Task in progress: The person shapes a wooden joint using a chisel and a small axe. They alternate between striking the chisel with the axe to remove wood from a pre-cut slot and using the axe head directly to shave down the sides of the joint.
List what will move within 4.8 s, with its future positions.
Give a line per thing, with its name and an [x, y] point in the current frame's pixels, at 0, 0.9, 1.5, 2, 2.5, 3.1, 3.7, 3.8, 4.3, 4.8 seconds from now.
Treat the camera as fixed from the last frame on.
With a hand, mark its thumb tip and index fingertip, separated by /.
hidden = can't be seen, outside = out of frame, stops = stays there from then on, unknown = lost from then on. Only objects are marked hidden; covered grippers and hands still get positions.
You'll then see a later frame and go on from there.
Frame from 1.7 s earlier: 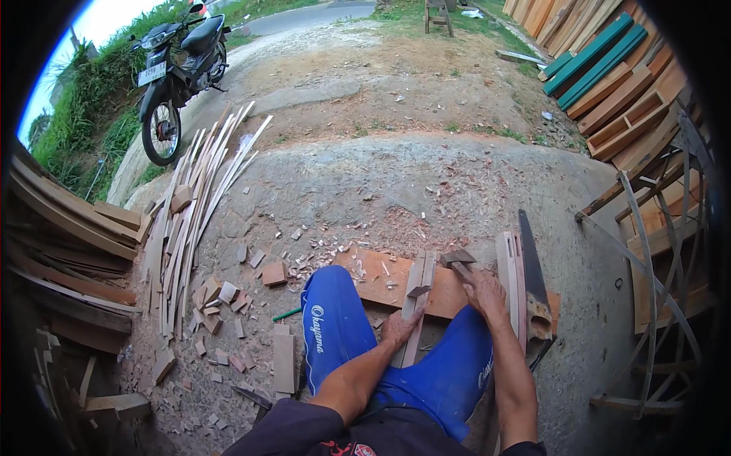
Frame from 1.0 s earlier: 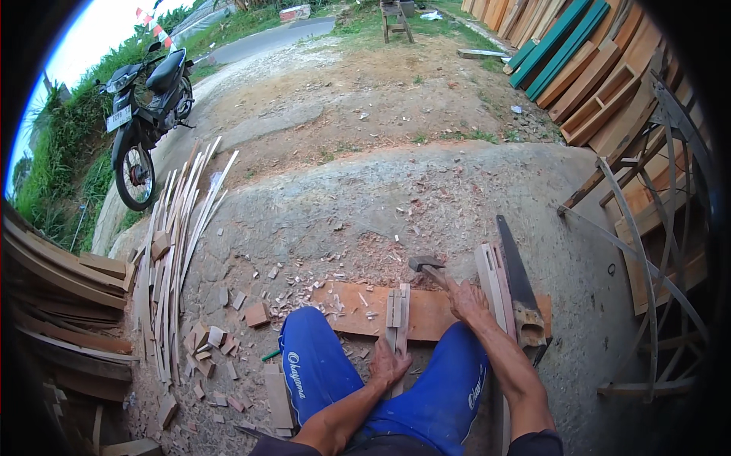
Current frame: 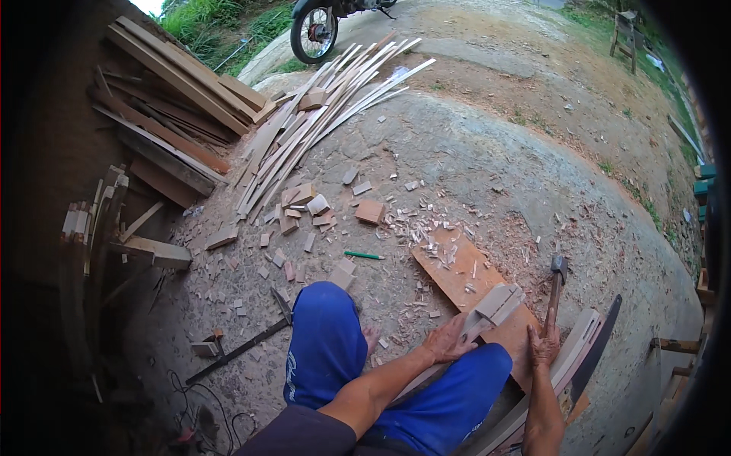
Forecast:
long pale wooden beam with slotted ends: [440, 359] [389, 376] [376, 396] [365, 400] [333, 411] [370, 392] [408, 351] [383, 353] [210, 364] [157, 416]
left hand: [471, 340]/[464, 315] [395, 379]/[392, 364] [408, 373]/[408, 371] [418, 359]/[411, 349] [367, 400]/[361, 384] [360, 411]/[345, 393] [311, 410]/[330, 398] [306, 412]/[316, 398] outside/[171, 426] [146, 442]/[140, 432]
right hand: [530, 329]/[554, 307] [534, 328]/[557, 307] [545, 319]/[564, 299] [507, 308]/[527, 284] [528, 292]/[541, 269] [420, 383]/[391, 364] [394, 369]/[390, 366] [384, 369]/[377, 365] [233, 366]/[205, 369] [222, 417]/[186, 395]

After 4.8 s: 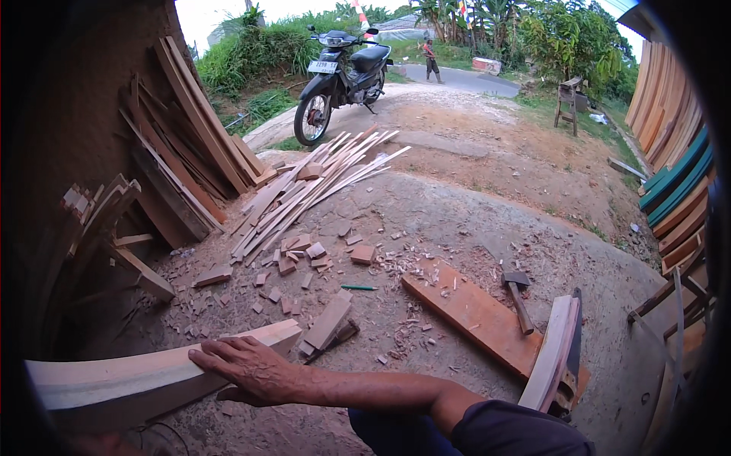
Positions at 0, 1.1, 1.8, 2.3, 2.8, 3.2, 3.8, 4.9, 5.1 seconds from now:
long pale wooden beam with slotted ends: [137, 385] [387, 337] [419, 370] [419, 368] [425, 368] [426, 372] [428, 379] [437, 352] [433, 356]
left hand: [105, 418]/[96, 415] [359, 393]/[330, 377] [359, 451]/[349, 442] [368, 455]/[351, 433] outside/[348, 434] [363, 452]/[350, 431] [381, 443]/[367, 424] [454, 343]/[443, 319] [452, 345]/[439, 323]
right hand: [228, 395]/[195, 352] [442, 284]/[422, 281] [447, 349]/[419, 348] [447, 348]/[424, 348] [442, 333]/[455, 323] [439, 341]/[454, 332] [470, 352]/[483, 342] [501, 376]/[495, 358] [499, 374]/[494, 357]

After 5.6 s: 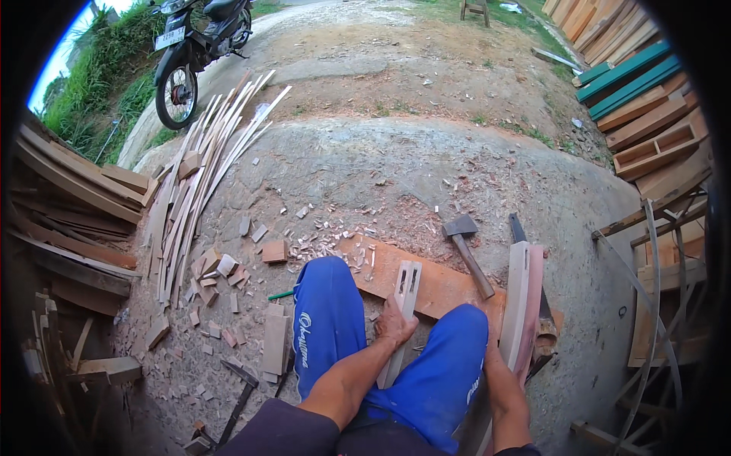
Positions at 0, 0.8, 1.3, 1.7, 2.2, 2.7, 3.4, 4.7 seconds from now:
chisel with round-topped handle: [539, 365] [539, 365] [539, 365] [539, 365] [539, 365] [539, 365] [532, 364] [366, 249]
left hand: [414, 319]/[394, 301] [415, 317]/[394, 298] [414, 315]/[400, 301] [305, 283]/[303, 271] [303, 360]/[296, 353] [263, 307]/[266, 303] [340, 281]/[343, 265] [395, 254]/[384, 239]
right hand: [466, 328]/[464, 309] [430, 287]/[436, 278] [408, 298]/[416, 286] [417, 295]/[422, 286] [415, 296]/[417, 286] [473, 315]/[478, 303] [513, 382]/[520, 381] [460, 262]/[469, 246]

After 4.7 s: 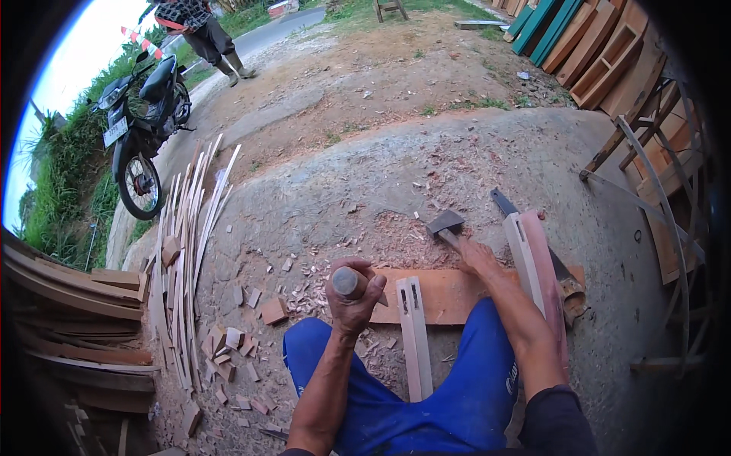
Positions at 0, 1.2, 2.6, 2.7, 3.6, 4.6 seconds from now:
small axe with wooden handle: [452, 236] [465, 314] [455, 260] [440, 277] [475, 296] [431, 291]
chisel with round-topped handle: [351, 284] [415, 258] [413, 282] [407, 285] [417, 254] [403, 295]
left hand: [381, 279]/[366, 267] [438, 253]/[425, 253] [442, 268]/[445, 244] [438, 269]/[442, 245] [439, 254]/[429, 248] [434, 276]/[429, 260]
right hand: [459, 258]/[462, 238] [451, 319]/[455, 301] [470, 301]/[471, 266] [461, 311]/[459, 279] [473, 328]/[480, 306] [452, 317]/[453, 295]

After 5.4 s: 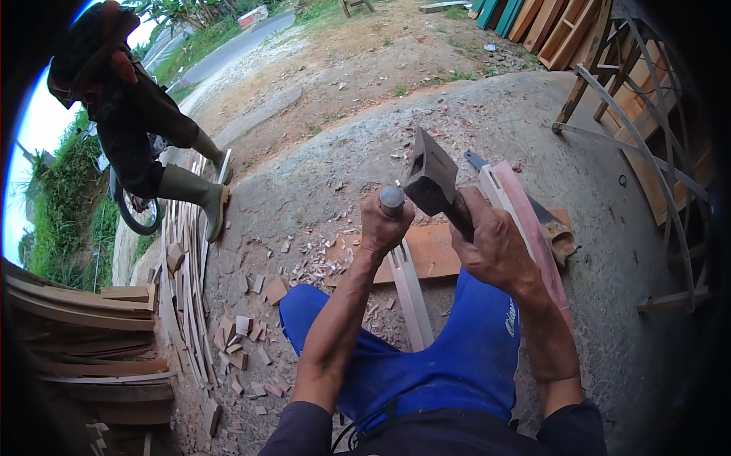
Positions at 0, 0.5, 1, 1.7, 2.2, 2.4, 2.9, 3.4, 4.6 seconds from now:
small axe with wooden handle: [445, 196] [440, 221] [392, 207] [375, 200] [373, 192] [393, 218] [447, 229] [429, 225] [409, 235]
chisel with round-topped handle: [392, 209] [384, 213] [387, 242] [387, 243] [386, 244] [386, 244] [381, 211] [384, 224] [374, 219]
left hand: [409, 204]/[399, 201] [404, 207]/[394, 207] [406, 217]/[398, 208] [408, 218]/[398, 208] [406, 221]/[399, 208] [406, 219]/[399, 215] [398, 205]/[389, 212] [409, 225]/[403, 219] [405, 221]/[402, 209]
right hand: [458, 228]/[461, 211] [446, 246]/[450, 227] [418, 238]/[418, 216] [408, 223]/[403, 199] [407, 218]/[409, 200] [416, 235]/[413, 218] [443, 253]/[449, 237] [444, 257]/[447, 238] [427, 260]/[428, 237]

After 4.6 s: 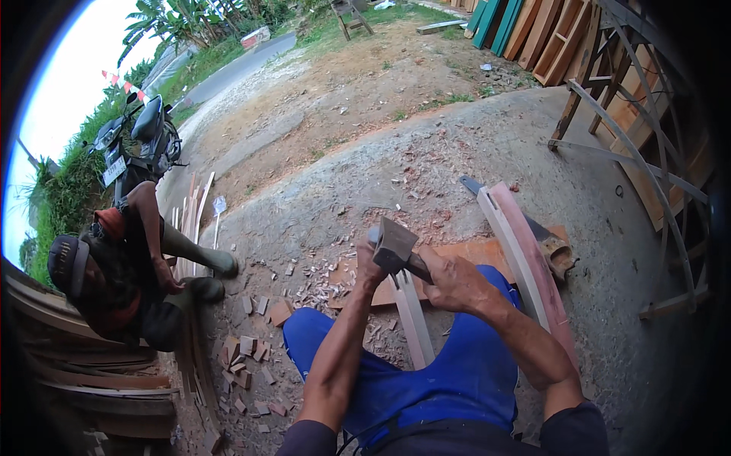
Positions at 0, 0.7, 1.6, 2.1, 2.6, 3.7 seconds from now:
small axe with wooden handle: [409, 258] [426, 252] [456, 290] [463, 277] [450, 287] [450, 287]
chisel with round-topped handle: [376, 243] [380, 246] [397, 248] [374, 235] [388, 220] [405, 227]
left hand: [406, 245]/[402, 233] [401, 237]/[398, 232] [409, 241]/[398, 239] [397, 221]/[381, 226] [411, 211]/[399, 219] [423, 220]/[412, 224]
right hand: [426, 281]/[427, 260] [430, 278]/[432, 258] [443, 280]/[444, 273] [445, 273]/[450, 273] [437, 285]/[443, 276] [437, 286]/[443, 275]

